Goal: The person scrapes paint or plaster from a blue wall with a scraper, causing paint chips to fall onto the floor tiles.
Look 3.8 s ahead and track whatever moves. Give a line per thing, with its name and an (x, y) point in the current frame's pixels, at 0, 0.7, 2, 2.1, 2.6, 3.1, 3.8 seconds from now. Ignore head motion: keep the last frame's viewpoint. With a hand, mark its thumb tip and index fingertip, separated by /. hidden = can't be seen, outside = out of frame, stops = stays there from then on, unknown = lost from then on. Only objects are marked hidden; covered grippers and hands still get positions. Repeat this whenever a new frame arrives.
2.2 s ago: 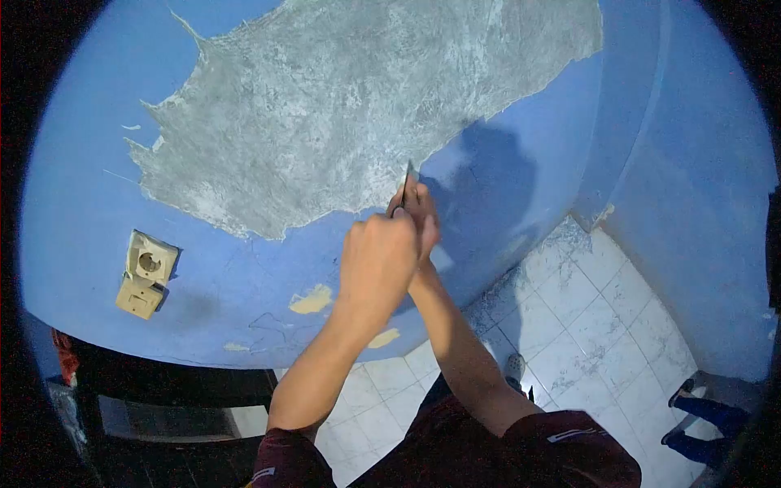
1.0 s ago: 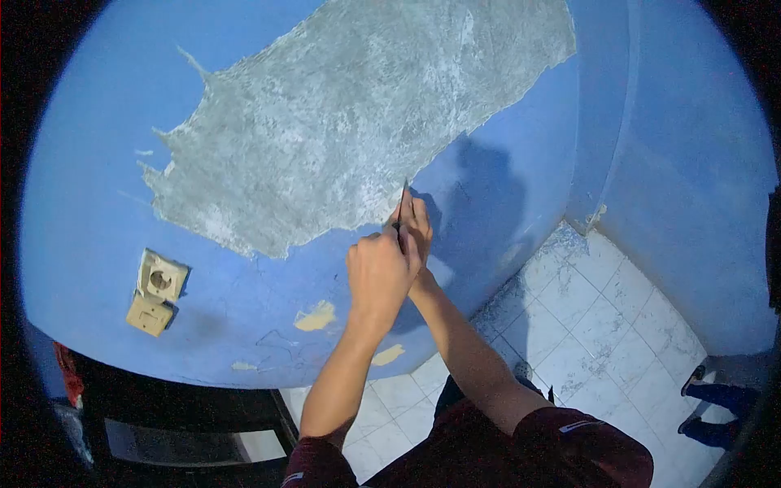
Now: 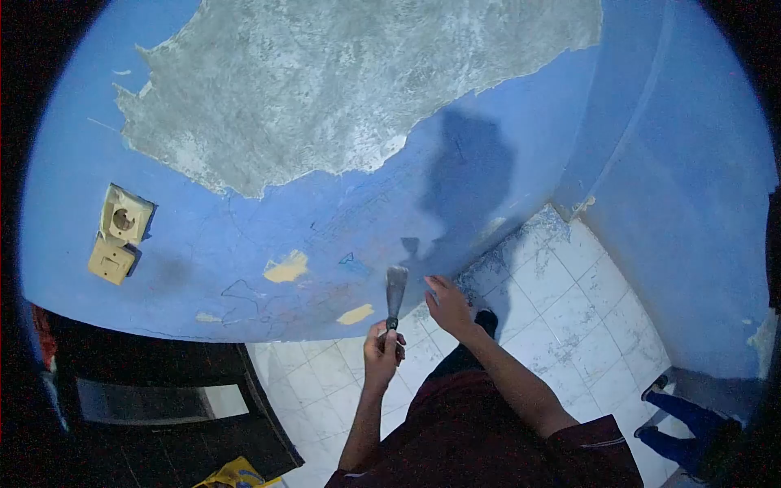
metal scraper with black handle: (393, 312) (373, 185) (381, 177) (382, 176) (382, 178) (382, 173) (383, 166)
left hand: (393, 330)/(393, 325) (362, 210)/(360, 196) (366, 217)/(369, 185) (366, 217)/(370, 181) (376, 209)/(377, 178) (374, 200)/(380, 174) (365, 203)/(373, 171)
right hand: (428, 294)/(430, 278) (548, 356)/(549, 360) (419, 212)/(428, 172) (392, 198)/(406, 157) (387, 183)/(398, 150) (381, 174)/(400, 146) (377, 174)/(397, 148)

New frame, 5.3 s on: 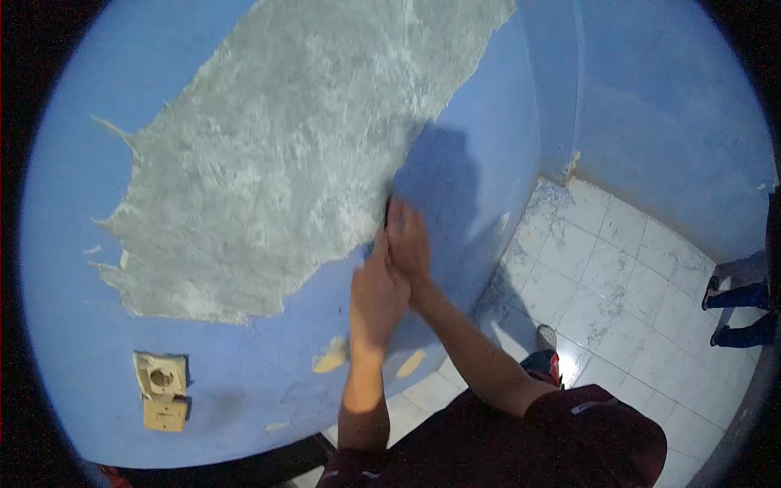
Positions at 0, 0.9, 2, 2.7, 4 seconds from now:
metal scraper with black handle: (387, 224) (385, 225) (397, 211) (384, 202) (391, 193)
left hand: (394, 247)/(386, 221) (400, 275)/(384, 233) (403, 243)/(399, 213) (380, 227)/(381, 217) (397, 216)/(396, 217)
right hand: (385, 228)/(393, 198) (386, 227)/(393, 200) (385, 226)/(393, 199) (377, 220)/(386, 212) (381, 221)/(387, 216)

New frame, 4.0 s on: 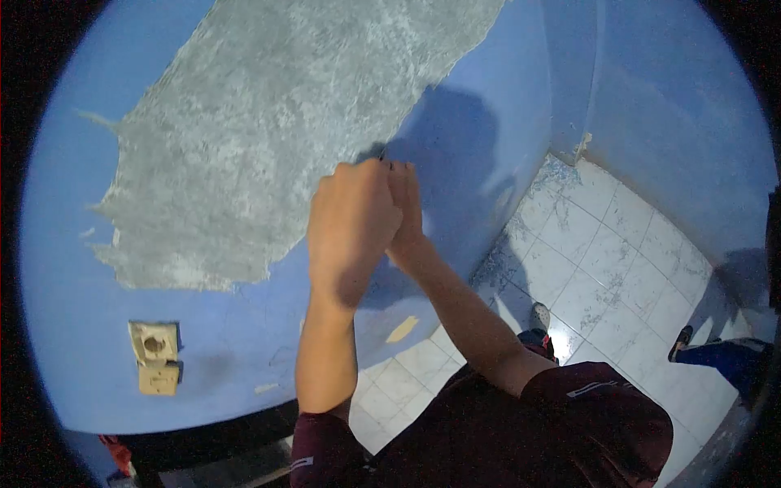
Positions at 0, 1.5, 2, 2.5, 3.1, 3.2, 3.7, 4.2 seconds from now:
metal scraper with black handle: (378, 165) (387, 189) (385, 178) (398, 178) (391, 159) (390, 155) (369, 207) (379, 208)
left hand: (379, 190)/(378, 191) (406, 233)/(391, 196) (410, 230)/(382, 180) (431, 216)/(411, 186) (401, 157)/(385, 144) (396, 195)/(385, 183) (376, 252)/(369, 223) (390, 252)/(381, 223)
right hand: (369, 191)/(376, 186) (385, 193)/(396, 165) (384, 177)/(386, 162) (388, 191)/(393, 178) (366, 174)/(371, 166) (375, 185)/(383, 164) (366, 209)/(380, 177) (379, 203)/(386, 172)

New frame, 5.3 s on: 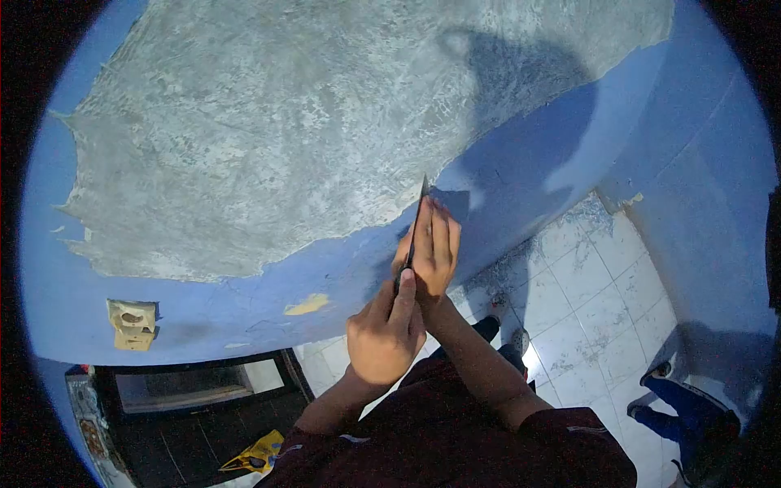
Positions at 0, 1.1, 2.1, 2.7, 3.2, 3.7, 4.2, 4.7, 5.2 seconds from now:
metal scraper with black handle: (411, 242) (404, 242) (416, 277) (434, 399) (553, 233) (596, 153) (583, 133) (583, 113) (578, 107)
left hand: (404, 309)/(409, 270) (397, 292)/(399, 268) (409, 314)/(407, 301) (445, 404)/(439, 408) (549, 237)/(565, 240) (557, 128)/(591, 138) (547, 117)/(574, 125) (536, 113)/(580, 110) (531, 112)/(576, 102)
right hand: (417, 227)/(427, 197) (412, 220)/(432, 191) (422, 262)/(427, 235) (544, 382)/(544, 380) (571, 287)/(570, 279) (635, 199)/(642, 199) (625, 164)/(630, 157) (625, 125)/(630, 117) (624, 118)/(632, 110)

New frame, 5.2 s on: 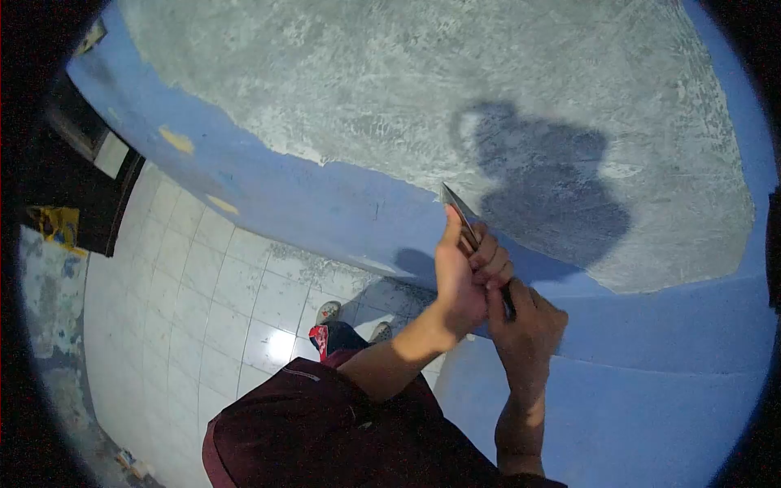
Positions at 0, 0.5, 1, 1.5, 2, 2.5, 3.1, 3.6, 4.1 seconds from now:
metal scraper with black handle: (475, 244) (473, 244) (477, 242) (460, 232) (483, 248) (483, 248) (475, 241) (477, 251) (477, 256)
left hand: (442, 205)/(478, 240) (441, 207)/(472, 250) (444, 200)/(468, 249) (435, 202)/(462, 236) (453, 200)/(473, 250) (446, 203)/(469, 246) (439, 199)/(468, 234) (441, 205)/(467, 243) (435, 207)/(457, 244)
right hand: (496, 289)/(510, 293) (500, 290)/(505, 285) (498, 279)/(513, 281) (485, 261)/(497, 263) (502, 295)/(513, 295) (496, 288)/(507, 288) (495, 277)/(505, 275) (510, 294)/(514, 283) (609, 449)/(661, 401)

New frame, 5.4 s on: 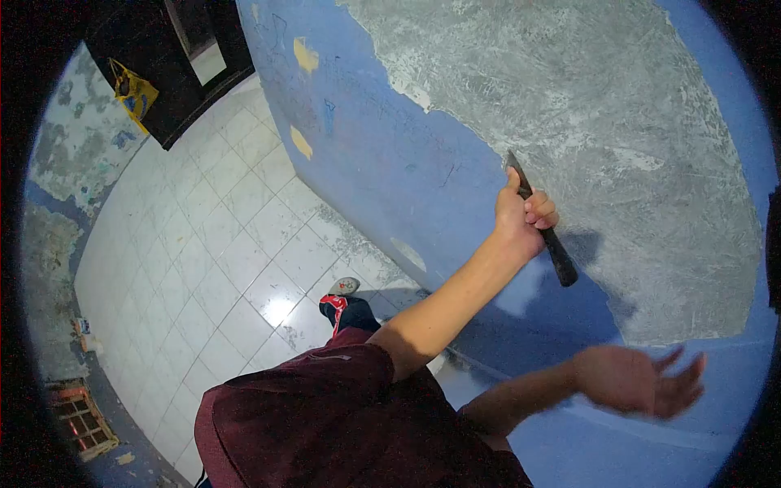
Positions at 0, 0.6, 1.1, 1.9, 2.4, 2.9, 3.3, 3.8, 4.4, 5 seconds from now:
metal scraper with black handle: (537, 213) (528, 215) (496, 193) (530, 215) (529, 209) (529, 211) (524, 210) (461, 304) (386, 281) (313, 290)
left hand: (507, 169)/(527, 188) (504, 170)/(523, 192) (468, 152)/(480, 181) (511, 173)/(523, 198) (510, 174)/(521, 195) (508, 171)/(514, 197) (504, 173)/(512, 198) (465, 295)/(473, 312) (389, 281)/(390, 296) (318, 294)/(315, 294)
right hand: (650, 422)/(702, 384) (630, 301)/(670, 308) (641, 295)/(676, 268) (534, 251)/(540, 252) (540, 242)/(539, 253) (537, 245)/(539, 253) (534, 245)/(537, 252) (458, 321)/(459, 315) (542, 261)/(579, 235) (584, 185)/(648, 177)

